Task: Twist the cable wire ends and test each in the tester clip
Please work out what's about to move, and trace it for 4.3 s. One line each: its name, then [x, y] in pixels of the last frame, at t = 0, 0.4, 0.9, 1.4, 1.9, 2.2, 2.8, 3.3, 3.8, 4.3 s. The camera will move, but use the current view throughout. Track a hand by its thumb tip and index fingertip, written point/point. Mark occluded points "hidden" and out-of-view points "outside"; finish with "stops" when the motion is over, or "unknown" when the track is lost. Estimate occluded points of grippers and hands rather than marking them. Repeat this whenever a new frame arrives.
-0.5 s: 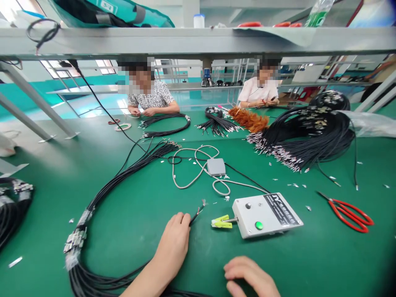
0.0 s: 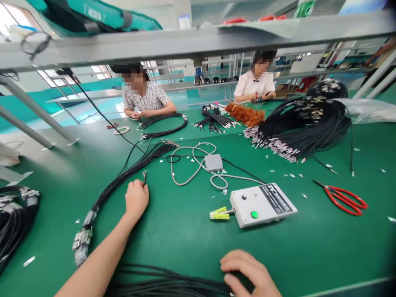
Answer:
black cable with stripped ends: [142, 183] [168, 203] stops
black cable with stripped ends: [141, 188] [171, 205] stops
black cable with stripped ends: hidden [204, 283] [210, 257] [208, 251] [209, 251] [208, 249] [207, 245] [201, 234] [198, 219] [199, 220]
left hand: [147, 182]/[146, 181] [200, 278]/[205, 283] [214, 258]/[215, 265] [222, 247]/[223, 261] [222, 245]/[224, 258] [219, 245]/[223, 238] [219, 238]/[215, 250] [210, 230]/[212, 241] [209, 213]/[204, 222] [211, 213]/[207, 221]
right hand: [230, 273]/[225, 272] [238, 259]/[236, 265] [228, 280]/[219, 277] [229, 245]/[225, 244] [228, 244]/[226, 245] [223, 241]/[222, 250] [225, 243]/[225, 255] [226, 224]/[225, 223] [225, 213]/[227, 218] [224, 212]/[226, 217]

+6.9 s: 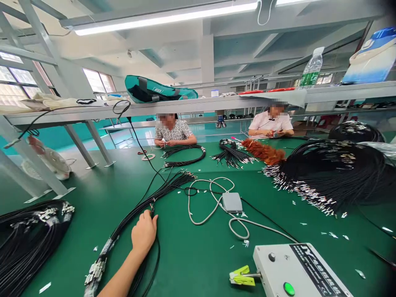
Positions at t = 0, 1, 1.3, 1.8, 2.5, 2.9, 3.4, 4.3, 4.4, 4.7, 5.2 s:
black cable with stripped ends: hidden outside outside outside outside outside outside [219, 279] [219, 278] [222, 276] [222, 275]
left hand: [154, 213]/[153, 215] outside outside outside outside outside outside [227, 275]/[227, 288] [227, 273]/[226, 286] [229, 271]/[229, 284] [229, 269]/[230, 283]

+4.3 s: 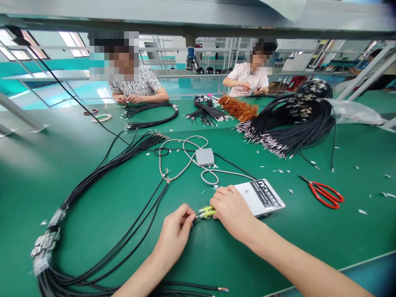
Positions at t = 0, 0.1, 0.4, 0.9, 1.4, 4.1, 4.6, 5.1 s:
black cable with stripped ends: [187, 219] [187, 219] [190, 216] [190, 216] [191, 215] [128, 192] hidden hidden
left hand: [195, 215]/[194, 224] [194, 214]/[194, 222] [197, 212]/[197, 220] [197, 210]/[197, 219] [197, 211]/[197, 220] [130, 197]/[130, 192] unknown
right hand: [213, 209]/[215, 211] [214, 208]/[215, 211] [216, 208]/[215, 211] [211, 213]/[212, 208] [256, 231]/[251, 220] unknown

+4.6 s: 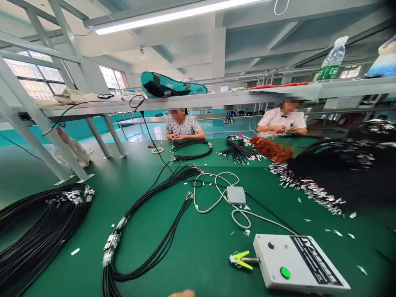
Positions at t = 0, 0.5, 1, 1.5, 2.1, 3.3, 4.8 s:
black cable with stripped ends: hidden [222, 294] [218, 292] [220, 296] outside [221, 293] [221, 254]

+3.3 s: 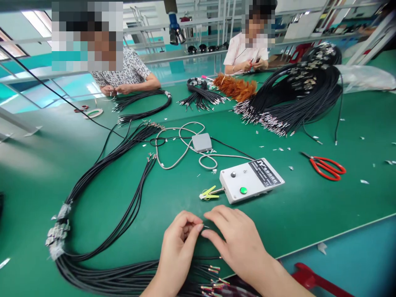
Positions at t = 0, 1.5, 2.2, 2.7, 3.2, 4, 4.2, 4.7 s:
black cable with stripped ends: [191, 230] [189, 200] [189, 200] [179, 217] hidden hidden hidden hidden
black cable with stripped ends: hidden hidden hidden hidden [194, 215] [201, 236] stops
left hand: [201, 223]/[200, 227] [200, 194]/[196, 198] [200, 195]/[196, 199] [189, 218]/[186, 217] unknown
right hand: [207, 226]/[207, 224] [214, 193]/[212, 194] [249, 206]/[246, 209] [241, 232]/[233, 228] [231, 239]/[224, 233] [218, 232]/[216, 227] [221, 227]/[218, 226] [217, 232]/[218, 235]

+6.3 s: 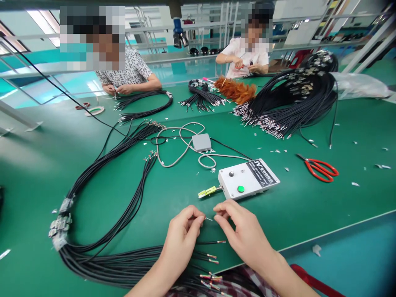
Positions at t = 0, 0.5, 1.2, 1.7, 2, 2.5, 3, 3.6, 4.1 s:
black cable with stripped ends: [194, 221] [186, 208] [187, 199] [188, 198] [188, 197] [173, 201] [172, 184] stops
black cable with stripped ends: [205, 243] [205, 243] [205, 243] [205, 243] [205, 243] [205, 243] [205, 243] [199, 223] [197, 223]
left hand: [205, 216]/[203, 226] [196, 203]/[195, 212] [196, 194]/[195, 202] [197, 193]/[196, 201] [196, 194]/[195, 200] [183, 194]/[182, 197] [126, 172]/[125, 171] [205, 222]/[212, 227] [207, 221]/[209, 230]
right hand: [214, 217]/[213, 217] [213, 195]/[209, 192] [213, 189]/[212, 194] [212, 192]/[210, 186] [251, 201]/[244, 199] [242, 213]/[236, 209] [230, 224]/[224, 215] [215, 217]/[214, 218] [209, 219]/[209, 221]

